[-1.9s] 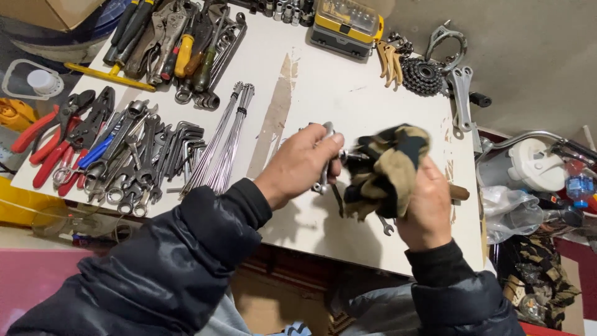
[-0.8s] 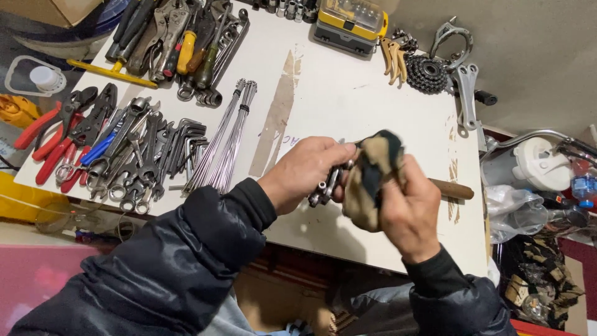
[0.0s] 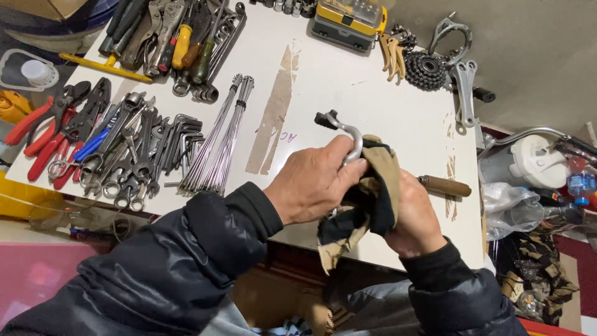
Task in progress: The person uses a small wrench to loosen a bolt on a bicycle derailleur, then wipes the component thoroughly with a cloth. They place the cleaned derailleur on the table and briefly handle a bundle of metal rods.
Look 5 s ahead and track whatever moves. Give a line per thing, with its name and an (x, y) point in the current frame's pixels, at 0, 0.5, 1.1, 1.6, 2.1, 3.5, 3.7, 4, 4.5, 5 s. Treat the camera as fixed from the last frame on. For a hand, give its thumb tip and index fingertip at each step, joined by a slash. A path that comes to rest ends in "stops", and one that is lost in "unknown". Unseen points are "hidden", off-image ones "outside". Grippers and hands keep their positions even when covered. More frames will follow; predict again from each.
silver bicycle brake caliper (derailleur): (353, 149) (325, 178) (339, 151) (325, 182) (320, 172) (324, 158) (332, 168) (337, 168) (341, 138) (326, 139)
tan and black camouflage cloth: (368, 196) (385, 178) (363, 199) (356, 196) (382, 159) (400, 167) (376, 158) (404, 168) (350, 198) (364, 190)
left hand: (364, 161)/(348, 163) (347, 145)/(344, 160) (352, 149)/(338, 165) (347, 155)/(336, 175) (329, 130)/(338, 156) (333, 125)/(334, 146) (339, 137)/(336, 159) (345, 142)/(343, 147) (363, 154)/(360, 137) (356, 139)/(356, 140)
right hand: (382, 171)/(369, 176) (413, 152)/(387, 145) (377, 166)/(364, 168) (359, 187)/(349, 180) (385, 174)/(377, 156) (412, 155)/(400, 145) (375, 175)/(373, 158) (421, 144)/(416, 147) (351, 183)/(354, 174) (378, 162)/(371, 149)

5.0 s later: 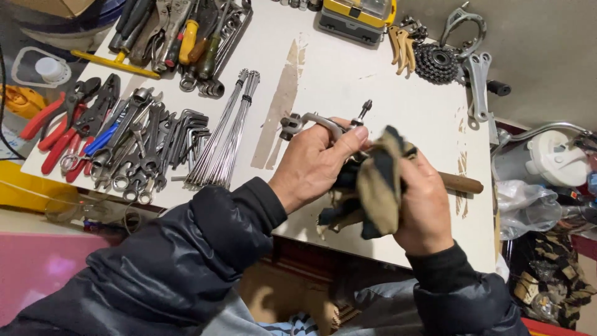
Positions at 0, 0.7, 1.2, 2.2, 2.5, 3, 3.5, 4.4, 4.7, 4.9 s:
silver bicycle brake caliper (derailleur): (337, 133) (336, 148) (340, 146) (338, 175) (339, 192) (340, 184) (336, 192) (350, 181) (352, 191) (354, 189)
tan and black camouflage cloth: (375, 185) (357, 190) (363, 201) (377, 208) (362, 191) (422, 170) (380, 156) (421, 157) (422, 162) (414, 168)
left hand: (367, 133)/(367, 135) (372, 151)/(367, 130) (376, 154)/(374, 134) (361, 177)/(336, 168) (357, 190)/(343, 184) (350, 162)/(354, 174) (353, 171)/(354, 180) (354, 154)/(375, 166) (352, 167)/(362, 188) (353, 163)/(366, 180)
right hand: (390, 156)/(382, 143) (353, 174)/(365, 173) (366, 190)/(357, 175) (378, 205)/(376, 201) (370, 207)/(374, 196) (450, 162)/(443, 150) (386, 164)/(382, 168) (435, 147)/(434, 138) (418, 175)/(423, 138) (426, 160)/(416, 137)

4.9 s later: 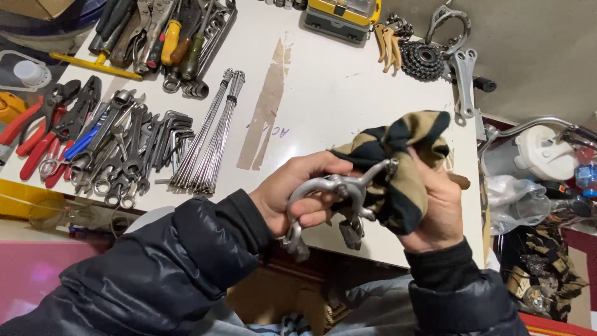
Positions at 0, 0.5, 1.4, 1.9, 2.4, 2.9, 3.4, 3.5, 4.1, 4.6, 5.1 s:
silver bicycle brake caliper (derailleur): (340, 189) (326, 188) (334, 177) (326, 187) (323, 173) (330, 183) (340, 199) (333, 193) (340, 184) (324, 189) (340, 179)
tan and black camouflage cloth: (399, 166) (390, 158) (390, 173) (377, 199) (372, 183) (381, 188) (373, 218) (380, 200) (369, 218) (365, 181) (365, 216)
left hand: (338, 163)/(352, 179) (335, 158)/(353, 175) (328, 150)/(360, 157) (333, 162)/(358, 169) (322, 146)/(355, 154) (332, 159)/(359, 160) (342, 175)/(367, 169) (334, 165)/(356, 157) (343, 168)/(352, 153) (333, 157)/(338, 172) (344, 170)/(348, 161)
right hand: (411, 157)/(400, 135) (379, 162)/(403, 159) (394, 168)/(392, 151) (385, 195)/(376, 170) (365, 197)/(368, 183) (362, 202)/(362, 194) (384, 183)/(372, 183) (386, 188)/(382, 169) (373, 194)/(361, 187) (345, 199)/(364, 179) (368, 197)/(366, 196)

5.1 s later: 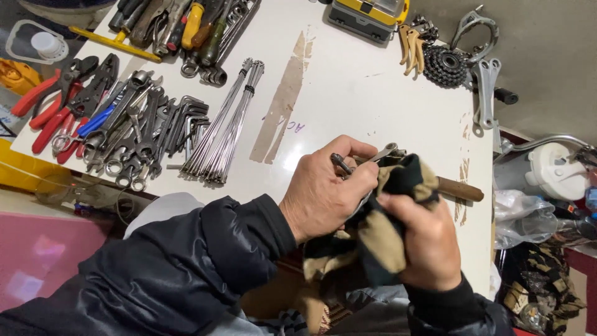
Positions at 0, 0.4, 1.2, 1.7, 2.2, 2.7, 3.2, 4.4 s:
silver bicycle brake caliper (derailleur): (364, 179) (350, 180) (360, 189) (357, 175) (364, 190) (352, 169) (353, 152) (333, 156)
tan and black camouflage cloth: (384, 219) (387, 195) (389, 210) (408, 186) (404, 186) (419, 185) (379, 203) (394, 194)
left hand: (370, 171)/(373, 161) (362, 171)/(368, 173) (370, 170)/(376, 162) (361, 151)/(368, 131) (367, 167)/(377, 163) (356, 163)/(350, 136) (351, 150)/(353, 126) (351, 150)/(340, 140)
right hand: (390, 200)/(387, 198) (377, 215)/(378, 196) (391, 200)/(383, 184) (432, 169)/(410, 157) (388, 197)/(391, 186) (443, 174)/(446, 156) (383, 198)/(362, 170) (393, 188)/(391, 180)

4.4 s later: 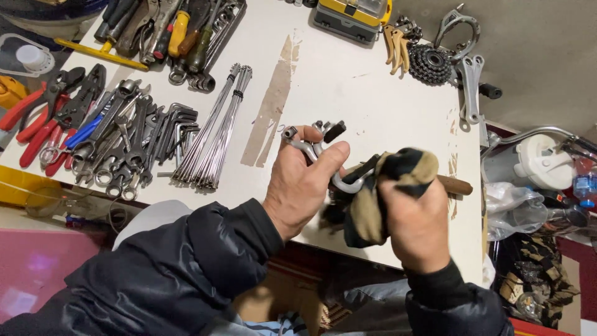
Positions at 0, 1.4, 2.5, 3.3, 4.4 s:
silver bicycle brake caliper (derailleur): (322, 157) (337, 189) (349, 207) (344, 199) (346, 213)
tan and black camouflage cloth: (382, 191) (392, 193) (382, 196) (407, 166) (389, 194)
left hand: (338, 151)/(328, 141) (343, 159)/(357, 164) (349, 204)/(347, 188) (357, 198)/(353, 182) (355, 208)/(353, 195)
right hand: (381, 186)/(378, 179) (406, 182)/(397, 164) (372, 194)/(364, 184) (402, 174)/(398, 141) (376, 209)/(394, 179)

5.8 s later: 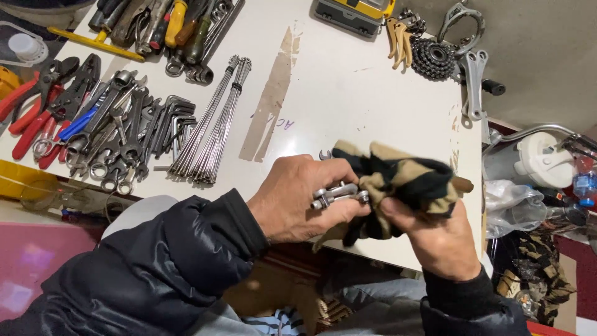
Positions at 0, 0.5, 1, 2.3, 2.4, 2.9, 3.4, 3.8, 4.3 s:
silver bicycle brake caliper (derailleur): (340, 194) (340, 218) (347, 188) (339, 179) (338, 181) (364, 187) (358, 187) (364, 195) (357, 203)
tan and black camouflage cloth: (396, 187) (396, 215) (412, 188) (407, 180) (391, 190) (413, 179) (409, 176) (406, 180) (396, 192)
left hand: (361, 207)/(355, 191) (358, 233)/(344, 218) (346, 187)/(345, 176) (352, 187)/(349, 174) (357, 188)/(353, 184) (374, 214)/(366, 173) (371, 211)/(364, 175) (373, 210)/(371, 178) (367, 206)/(375, 193)
right hand: (386, 214)/(385, 158) (386, 244)/(368, 196) (403, 194)/(401, 174) (396, 194)/(404, 164) (376, 202)/(377, 182) (418, 171)/(413, 162) (389, 193)/(402, 162) (403, 180)/(401, 169) (383, 199)/(385, 177)

